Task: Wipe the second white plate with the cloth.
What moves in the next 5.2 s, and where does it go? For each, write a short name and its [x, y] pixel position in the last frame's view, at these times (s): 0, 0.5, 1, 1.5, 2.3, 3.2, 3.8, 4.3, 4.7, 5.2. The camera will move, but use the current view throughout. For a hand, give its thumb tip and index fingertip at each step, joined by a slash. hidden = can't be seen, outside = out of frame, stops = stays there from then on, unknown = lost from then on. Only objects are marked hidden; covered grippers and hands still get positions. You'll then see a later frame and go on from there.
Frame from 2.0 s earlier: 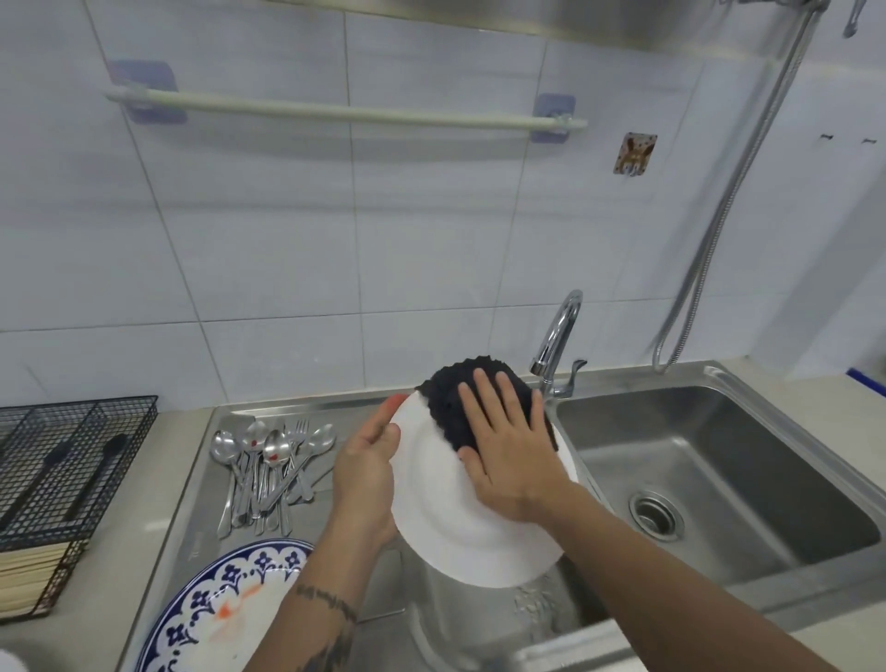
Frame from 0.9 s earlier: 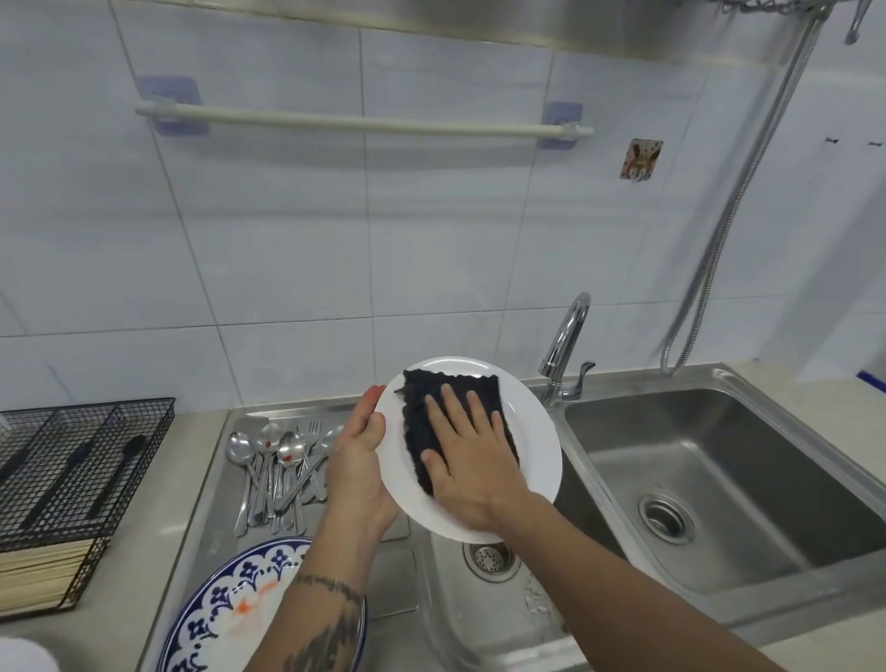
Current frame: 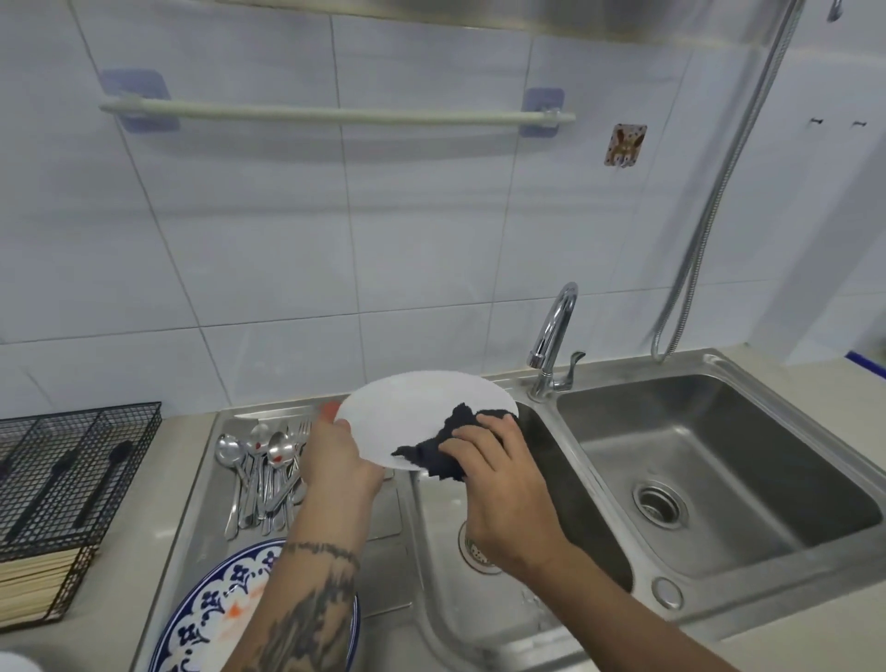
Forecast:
white plate: [424, 418] [441, 438] [463, 496] [456, 470] [471, 424] [448, 441] [438, 400] [448, 421] [436, 415] [433, 441]
black cloth: [450, 443] [479, 439] [474, 419] [476, 398] [526, 389] [450, 361] [473, 421] [438, 356] [413, 360] [430, 356]
left hand: [352, 423]/[352, 396] [399, 451]/[411, 397] [430, 440]/[430, 393] [407, 420]/[419, 393] [385, 412]/[383, 380] [383, 391]/[379, 358] [367, 401]/[361, 376] [389, 401]/[389, 368] [377, 395]/[378, 362] [363, 405]/[362, 370]
right hand: [475, 475]/[446, 443] [512, 453]/[483, 436] [492, 473]/[464, 409] [474, 447]/[474, 390] [518, 423]/[533, 364] [445, 389]/[439, 340] [466, 459]/[482, 400] [441, 371]/[438, 329] [412, 389]/[406, 339] [425, 385]/[422, 332]

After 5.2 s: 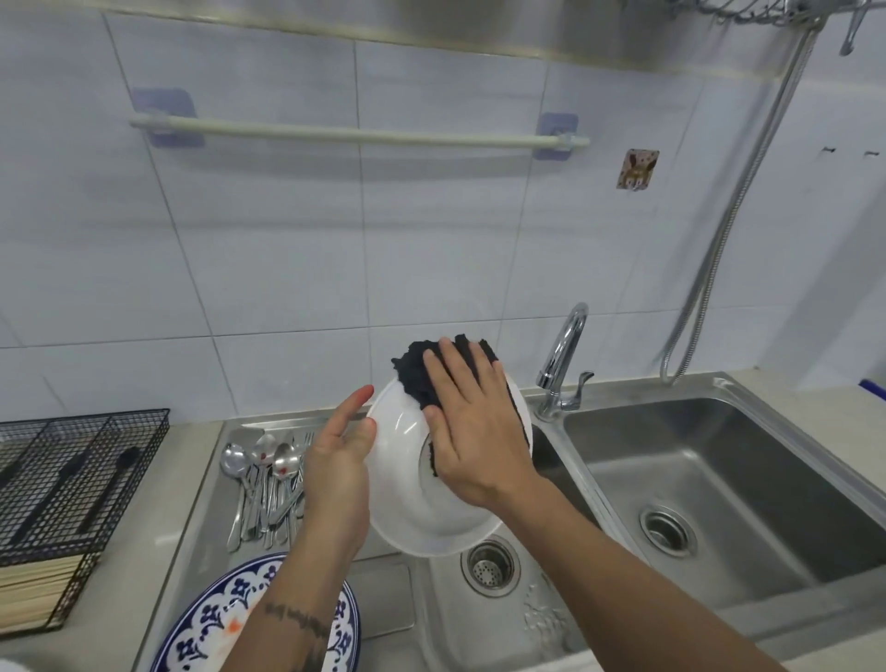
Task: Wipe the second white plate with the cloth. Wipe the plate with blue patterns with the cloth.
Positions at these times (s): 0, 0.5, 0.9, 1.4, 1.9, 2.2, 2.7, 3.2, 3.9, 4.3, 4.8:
white plate: [440, 460] [405, 477] [392, 472] [433, 503] [440, 567] [367, 583] outside outside outside outside outside
black cloth: [440, 374] [458, 444] [429, 489] [476, 495] [435, 533] [354, 603] [131, 646] outside [44, 669] [236, 564] [364, 578]
blue-patterned plate: [242, 628] [242, 628] [242, 628] [242, 628] [242, 628] [242, 628] [242, 628] [242, 628] [242, 628] [242, 628] outside
left hand: [371, 421]/[372, 386] [349, 432]/[364, 411] [353, 450]/[327, 403] [352, 473]/[350, 431] [344, 537]/[338, 484] [238, 580]/[240, 533] outside outside outside outside outside/[140, 660]
right hand: [434, 403]/[433, 350] [460, 443]/[449, 430] [456, 501]/[431, 481] [482, 509]/[458, 483] [431, 568]/[426, 494] [380, 624]/[329, 575] [188, 656]/[127, 608] outside/[2, 671] [116, 665]/[50, 629] [276, 581]/[241, 536] [405, 591]/[366, 554]

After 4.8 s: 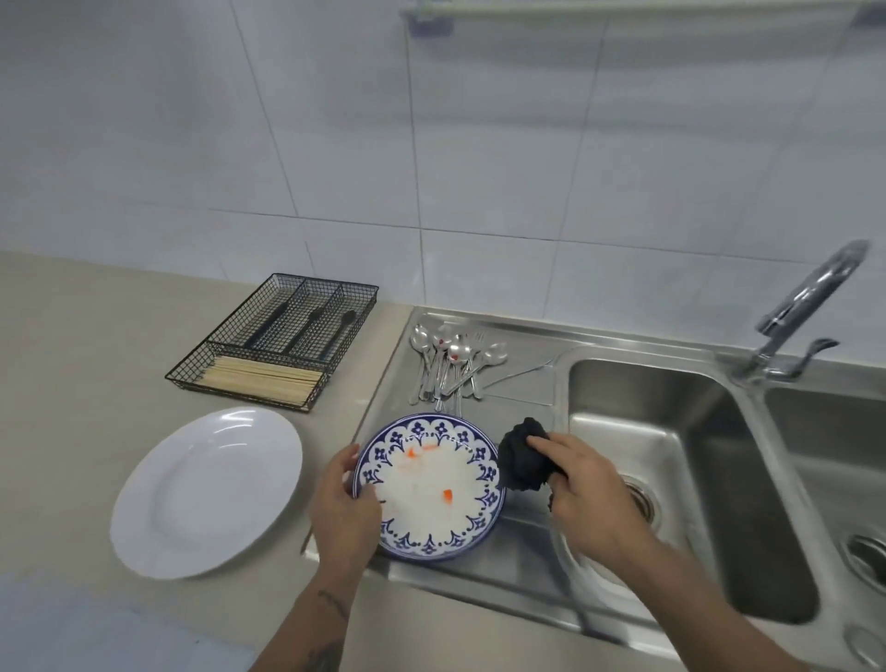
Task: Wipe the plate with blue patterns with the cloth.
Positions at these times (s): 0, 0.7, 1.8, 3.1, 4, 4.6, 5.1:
black cloth: [523, 454] [514, 472] [675, 452] [674, 467] [689, 414] [671, 397] [690, 403]
blue-patterned plate: [429, 485] [416, 466] [614, 410] [719, 403] [711, 421] [698, 419] [676, 408]
left hand: [369, 490]/[358, 447] [354, 453]/[317, 435] [542, 386]/[551, 343] [662, 357]/[687, 320] [641, 373]/[650, 340] [623, 374]/[630, 341] [609, 368]/[621, 332]
right hand: [558, 479]/[528, 437] [551, 492]/[518, 452] [699, 494]/[689, 437] [700, 509]/[672, 465] [689, 439]/[690, 386] [673, 416]/[675, 362] [664, 439]/[675, 384]

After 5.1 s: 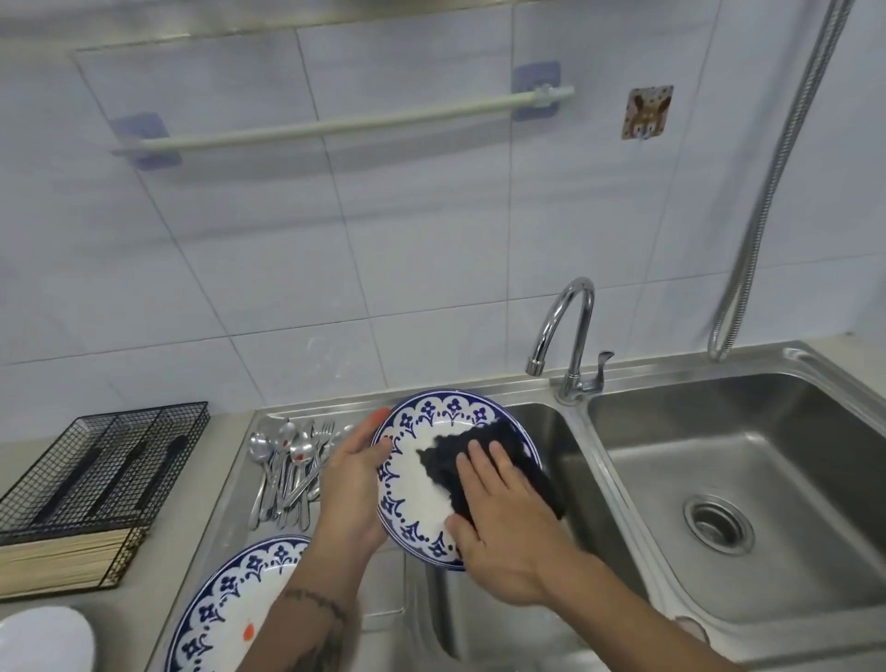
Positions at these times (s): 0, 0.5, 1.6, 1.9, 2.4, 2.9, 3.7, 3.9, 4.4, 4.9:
black cloth: [471, 464] [470, 440] [471, 457] [480, 478] [455, 440] [453, 472] [432, 474] [412, 508] [432, 502] [424, 495]
blue-patterned plate: [451, 478] [435, 478] [446, 494] [430, 487] [431, 501] [431, 556] [450, 513] [433, 502] [428, 500] [428, 488]
left hand: [396, 450]/[399, 412] [384, 447]/[384, 410] [393, 457]/[393, 421] [378, 460]/[376, 422] [396, 450]/[404, 414] [390, 493]/[408, 445] [393, 471]/[400, 431] [379, 463]/[384, 425] [375, 460]/[380, 424] [371, 456]/[374, 422]
right hand: [449, 512]/[460, 447] [456, 490]/[455, 430] [456, 499]/[447, 440] [480, 514]/[467, 460] [454, 491]/[450, 427] [488, 512]/[450, 448] [433, 522]/[429, 455] [423, 561]/[413, 491] [437, 549]/[436, 482] [425, 540]/[428, 476]

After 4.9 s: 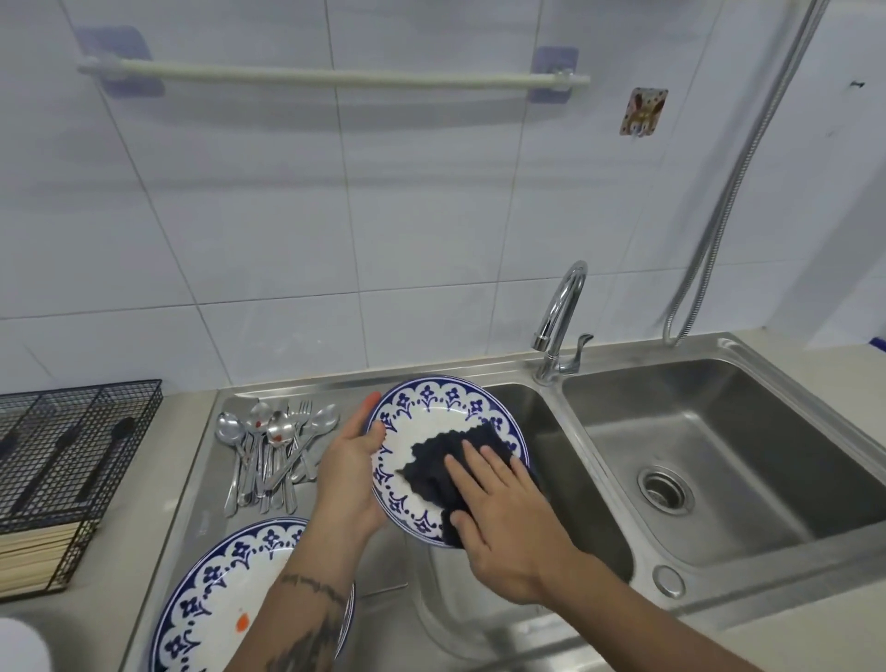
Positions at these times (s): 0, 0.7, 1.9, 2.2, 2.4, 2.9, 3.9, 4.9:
black cloth: [448, 466] [466, 463] [472, 439] [501, 425] [482, 408] [524, 416] [463, 391] [490, 411]
blue-patterned plate: [446, 460] [455, 431] [451, 482] [460, 456] [453, 459] [474, 447] [455, 453] [432, 422]
left hand: [385, 429]/[388, 395] [376, 416]/[393, 396] [444, 417]/[447, 427] [421, 411]/[425, 388] [425, 406]/[432, 381] [435, 415]/[433, 361] [443, 399]/[400, 329] [381, 377]/[346, 341]
right hand: [457, 508]/[447, 448] [510, 492]/[470, 462] [467, 485]/[469, 421] [511, 419]/[517, 368] [470, 435]/[493, 361] [518, 399]/[532, 352] [468, 400]/[468, 336] [507, 430]/[500, 381]

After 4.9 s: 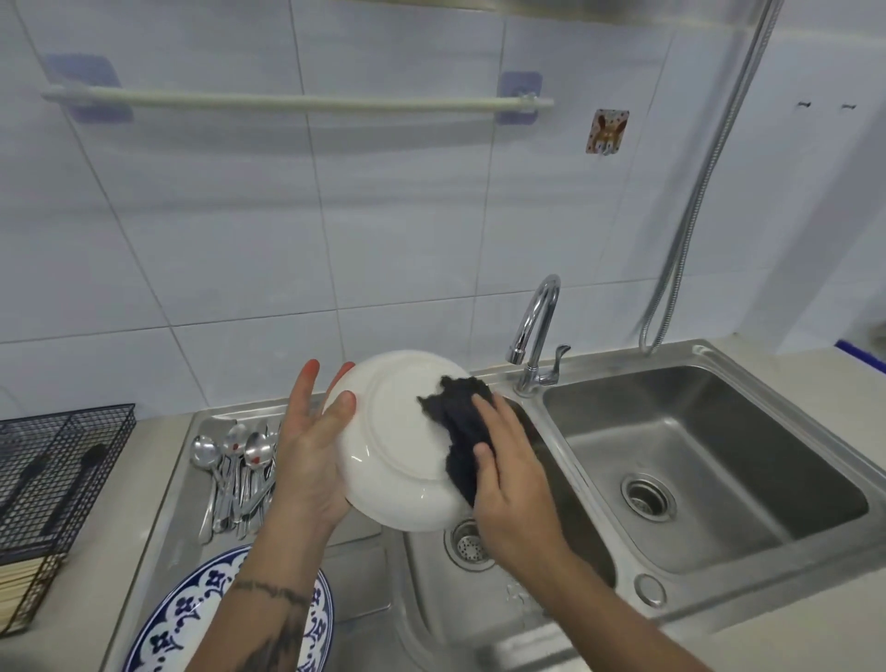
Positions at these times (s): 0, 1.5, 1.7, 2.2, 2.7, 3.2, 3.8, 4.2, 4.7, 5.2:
black cloth: [464, 427] [426, 468] [427, 442] [453, 462] [506, 474] [493, 487] [493, 494] [412, 537] [187, 601] outside
blue-patterned plate: [407, 439] [418, 453] [440, 475] [423, 514] [466, 516] [455, 466] [472, 516] [423, 555] [206, 647] outside
left hand: [354, 396]/[320, 361] [375, 408]/[356, 367] [402, 429]/[383, 374] [406, 471]/[386, 403] [445, 483]/[427, 409] [437, 441]/[421, 399] [418, 512]/[395, 435] [363, 555]/[346, 474] [122, 619]/[116, 545] outside
right hand: [480, 446]/[473, 396] [440, 483]/[435, 426] [432, 444]/[423, 390] [454, 451]/[452, 393] [502, 483]/[501, 409] [512, 513]/[485, 449] [488, 485]/[492, 440] [418, 554]/[414, 489] [193, 635]/[173, 554] outside

